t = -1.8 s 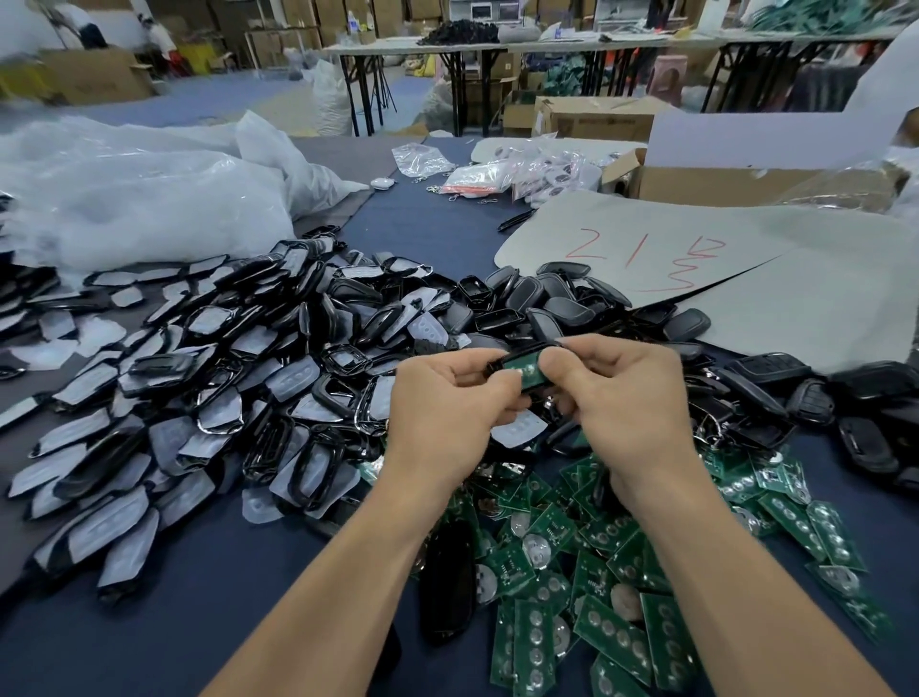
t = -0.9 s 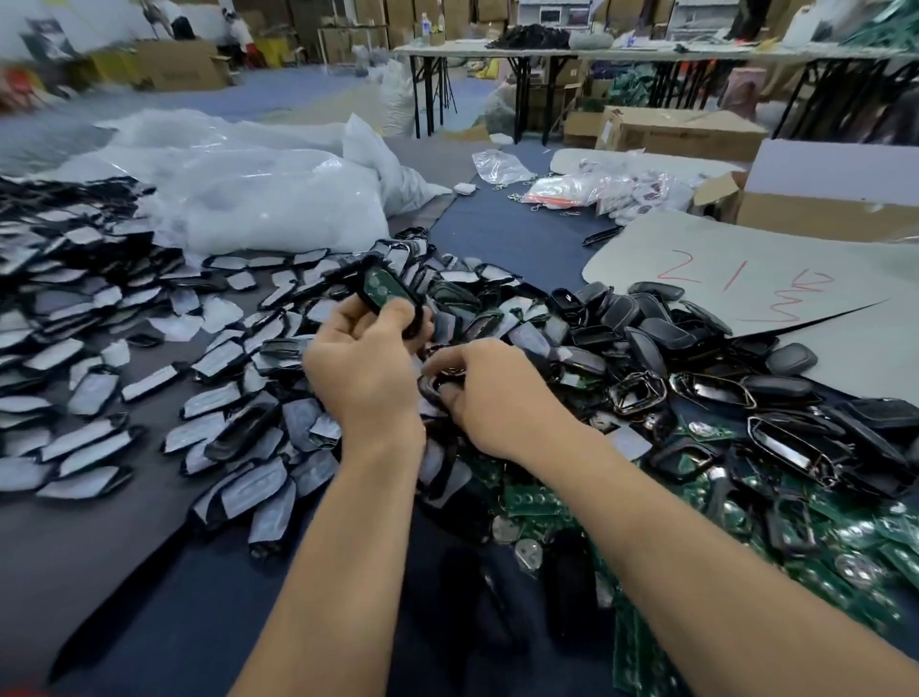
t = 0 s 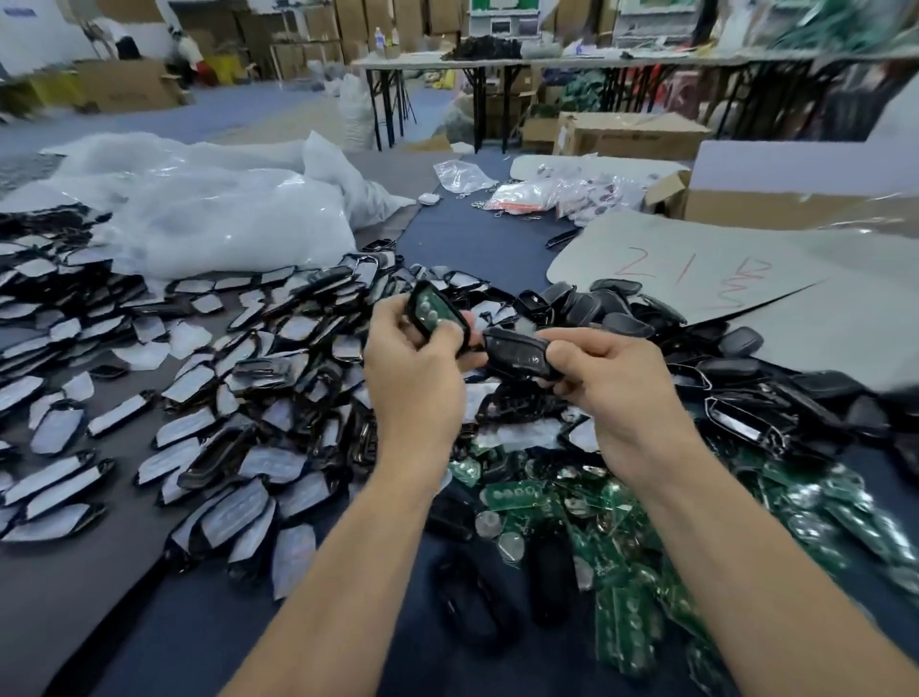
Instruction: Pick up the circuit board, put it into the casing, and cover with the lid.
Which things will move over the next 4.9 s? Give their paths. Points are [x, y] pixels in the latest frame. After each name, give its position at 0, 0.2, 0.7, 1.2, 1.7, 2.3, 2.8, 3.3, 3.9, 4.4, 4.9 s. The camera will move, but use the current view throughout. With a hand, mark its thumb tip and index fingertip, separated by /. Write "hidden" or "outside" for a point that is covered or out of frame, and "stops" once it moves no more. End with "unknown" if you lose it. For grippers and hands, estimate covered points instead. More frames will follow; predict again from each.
green circuit board: [434, 310] [487, 333] [502, 337] [504, 332] [497, 352] [520, 345] hidden hidden hidden hidden hidden
black key fob casing: [438, 315] [489, 339] [500, 339] [503, 336] [493, 344] [516, 350] [527, 359] [537, 383] [544, 384] [551, 378] [545, 367]
black key fob lid with film: [518, 354] [550, 348] [551, 356] [548, 354] [555, 350] [545, 346] [541, 357] [549, 383] [554, 384] [562, 374] [571, 372]
left hand: [446, 324]/[436, 308] [498, 347]/[486, 312] [524, 350]/[523, 339] [527, 348]/[527, 334] [489, 328]/[520, 322] [540, 361]/[545, 340] [554, 372]/[552, 364] [527, 360]/[544, 350] [532, 358]/[546, 346] [545, 365]/[568, 342] [552, 361]/[562, 341]
right hand: [543, 354]/[531, 344] [571, 352]/[566, 343] [578, 358]/[574, 348] [550, 384]/[553, 355] [552, 372]/[548, 331] [552, 382]/[541, 332] [551, 386]/[540, 339] [561, 404]/[530, 349] [551, 380]/[538, 366] [562, 382]/[554, 350] [555, 373]/[556, 317]

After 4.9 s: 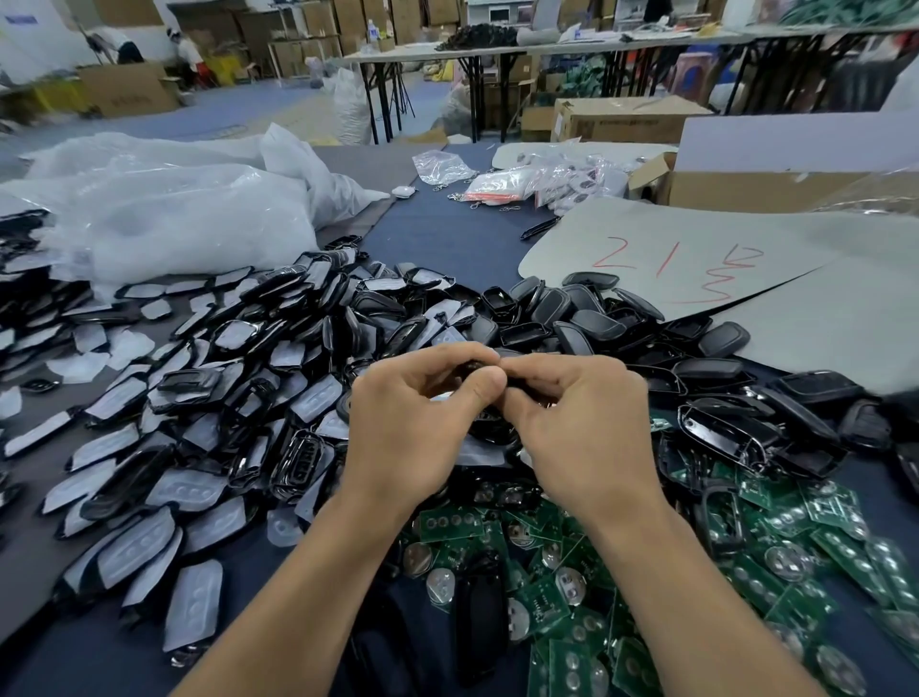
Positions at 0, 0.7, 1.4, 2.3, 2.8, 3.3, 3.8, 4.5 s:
black key fob casing: [485, 378] [492, 368] [847, 334] [899, 346] stops
black key fob lid with film: [508, 385] [499, 355] hidden hidden hidden hidden hidden hidden
black key fob casing: hidden hidden hidden hidden [564, 379] [539, 352] [505, 349] [419, 354]
left hand: [491, 371]/[501, 349] [478, 332]/[512, 345] [491, 360]/[497, 327] [426, 376]/[420, 327] [487, 412]/[530, 388] [454, 390]/[456, 361] [496, 376]/[508, 320] [422, 353]/[435, 349]
right hand: [491, 386]/[484, 323] [489, 380]/[479, 360] [617, 317]/[625, 304] [572, 388]/[573, 328] [575, 399]/[556, 363] [562, 363]/[549, 354] [509, 370]/[523, 376] [495, 368]/[482, 383]

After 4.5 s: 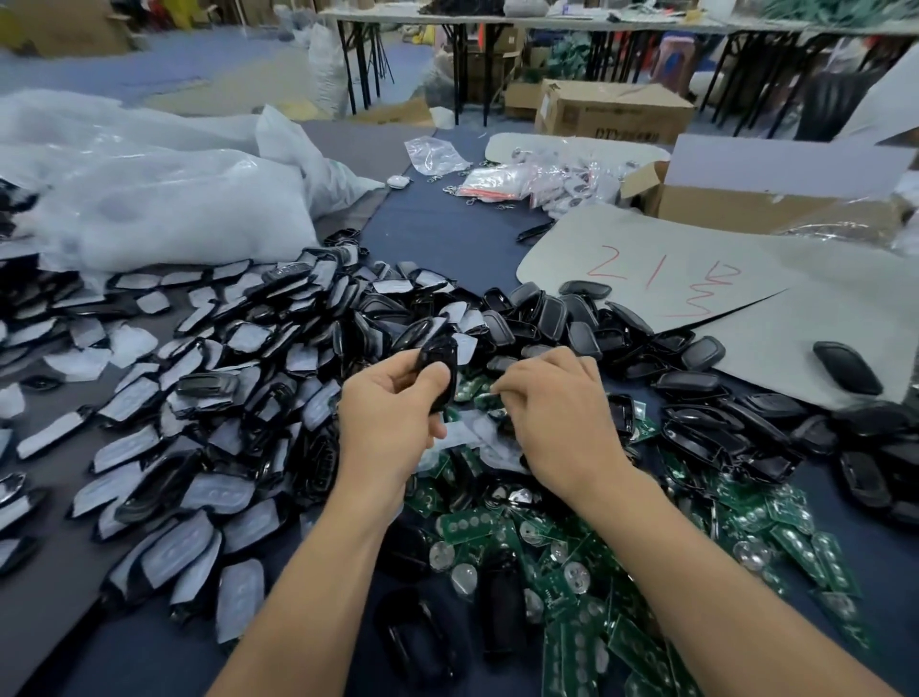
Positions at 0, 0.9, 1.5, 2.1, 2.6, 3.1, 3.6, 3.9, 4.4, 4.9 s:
black key fob casing: [438, 368] [496, 458] [500, 423] [530, 403] [541, 454] [548, 472] [539, 454] [522, 454] [525, 455] [522, 446]
green circuit board: hidden [556, 482] [519, 449] [542, 432] [557, 448] [565, 459] [611, 437] [557, 449] [553, 456] [554, 449]
left hand: [439, 366]/[453, 365] [500, 495]/[515, 452] [499, 459]/[516, 421] [545, 461]/[566, 416] [530, 443]/[558, 416] [531, 485]/[553, 440] [519, 473]/[523, 429] [523, 474]/[524, 428] [533, 480]/[535, 428] [527, 466]/[521, 425]
right hand: [506, 380]/[492, 392] [558, 505]/[566, 473] [526, 470]/[530, 447] [540, 447]/[547, 440] [566, 454]/[569, 433] [578, 452]/[579, 445] [629, 424]/[642, 420] [576, 446]/[582, 434] [576, 442]/[581, 439] [581, 433]/[584, 435]

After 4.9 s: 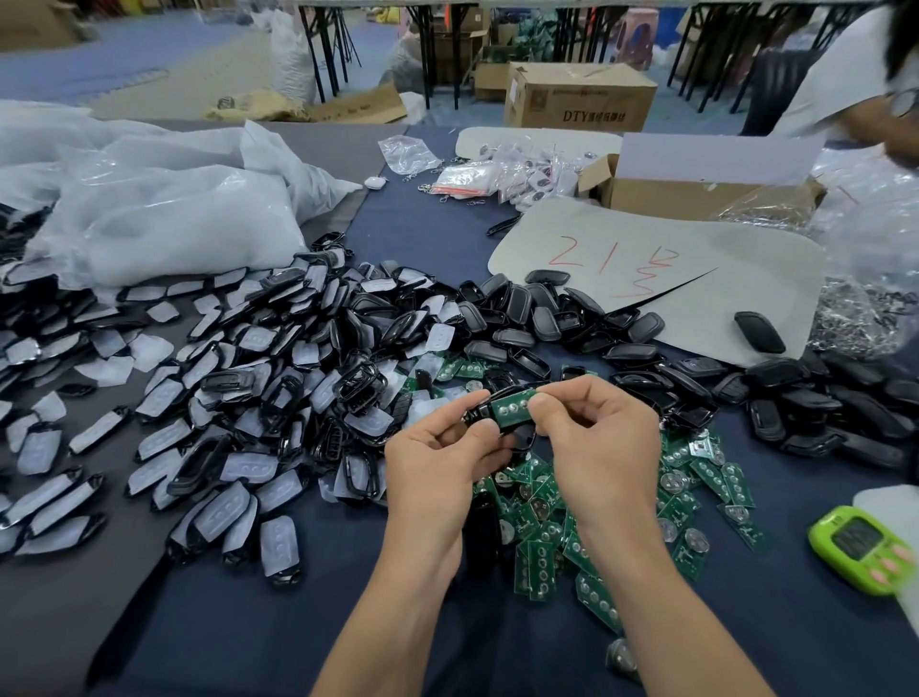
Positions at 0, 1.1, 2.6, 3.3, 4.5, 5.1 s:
black key fob casing: [488, 410] [485, 415] [499, 428] [495, 445] [287, 395] [431, 443]
green circuit board: [513, 410] [501, 419] [509, 439] [505, 450] [286, 390] [424, 433]
black key fob lid with film: hidden hidden hidden hidden [349, 367] [486, 428]
left hand: [494, 425]/[487, 394] [493, 422]/[488, 396] [507, 453]/[499, 422] [511, 460]/[524, 427] [296, 403]/[289, 394] [452, 453]/[463, 418]
right hand: [532, 397]/[532, 397] [518, 404]/[520, 413] [523, 420]/[529, 429] [517, 438]/[511, 438] [352, 372]/[362, 369] [487, 433]/[491, 423]

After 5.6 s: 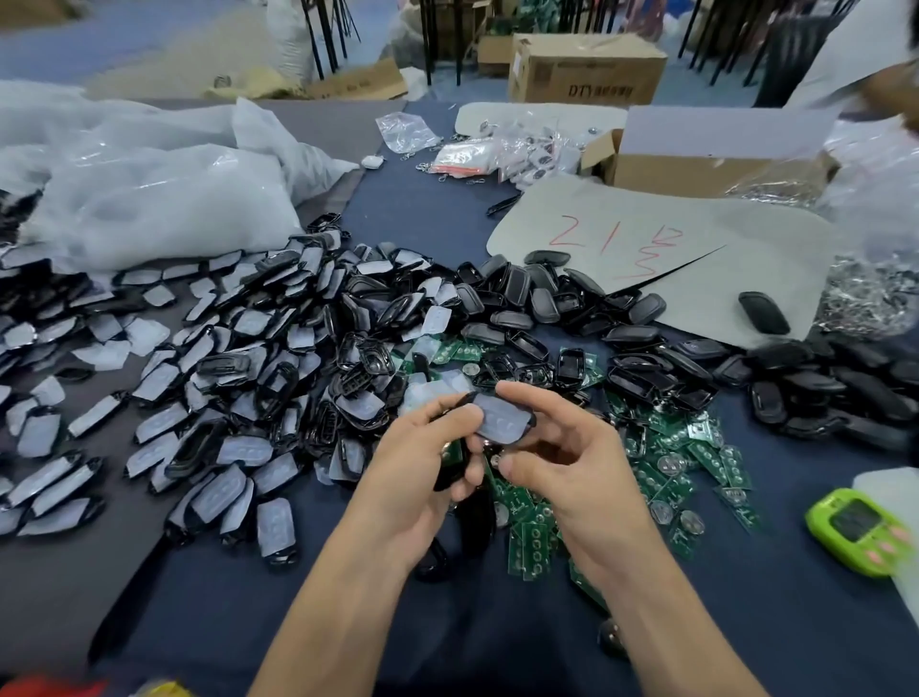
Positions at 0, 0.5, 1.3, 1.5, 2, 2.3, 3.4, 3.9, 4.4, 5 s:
black key fob casing: [449, 460] [462, 446] [452, 429] [474, 440] [465, 432] [467, 419] [501, 423] [506, 438] [506, 432] [513, 438]
green circuit board: [451, 454] [452, 445] [454, 432] [475, 444] [468, 436] hidden hidden hidden hidden hidden
black key fob lid with film: [501, 420] [539, 405] [511, 397] [527, 394] [520, 429] [510, 427] [515, 428] [520, 443] stops
left hand: [487, 411]/[489, 412] [502, 400]/[499, 397] [495, 413]/[501, 406] [513, 426]/[525, 418] [469, 432]/[489, 405] [481, 428]/[500, 402] [497, 436]/[505, 400] [507, 459]/[507, 418] [518, 451]/[511, 409] [517, 433]/[527, 421]
right hand: [496, 465]/[498, 387] [531, 413]/[521, 397] [499, 413]/[509, 389] [513, 410]/[528, 385] [521, 435]/[509, 418] [507, 440]/[497, 405] [514, 457]/[511, 409] [516, 462]/[511, 418] [517, 459]/[505, 405] [533, 447]/[524, 426]

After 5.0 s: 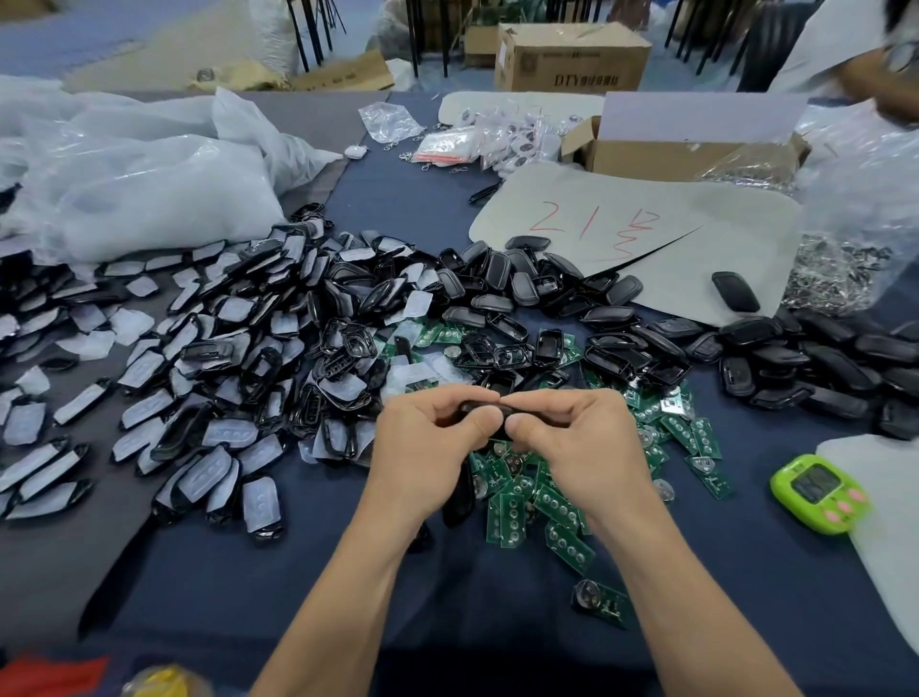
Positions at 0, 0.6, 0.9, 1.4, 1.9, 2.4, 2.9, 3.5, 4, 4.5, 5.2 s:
black key fob casing: [491, 414] [480, 400] [471, 397] [706, 318] stops
black key fob lid with film: [501, 414] [489, 396] [478, 392] hidden hidden hidden hidden hidden hidden hidden hidden
black key fob casing: hidden hidden hidden hidden [519, 352] [476, 417] [449, 433] [467, 432] [474, 417] [471, 417] [487, 416]
left hand: [493, 407]/[501, 394] [474, 368]/[505, 378] [450, 362]/[494, 376] [419, 383]/[427, 366] [419, 415]/[433, 379] [467, 406]/[482, 379] [444, 419]/[447, 394] [462, 414]/[469, 395] [453, 406]/[458, 391] [460, 412]/[464, 403] [481, 418]/[473, 418]
right hand: [508, 419]/[498, 399] [479, 422]/[472, 406] [463, 425]/[452, 409] [530, 371]/[526, 343] [526, 360]/[517, 370] [501, 419]/[476, 398] [522, 448]/[511, 442] [517, 390]/[510, 397] [515, 390]/[509, 405] [515, 397]/[511, 392] [511, 399]/[510, 403]

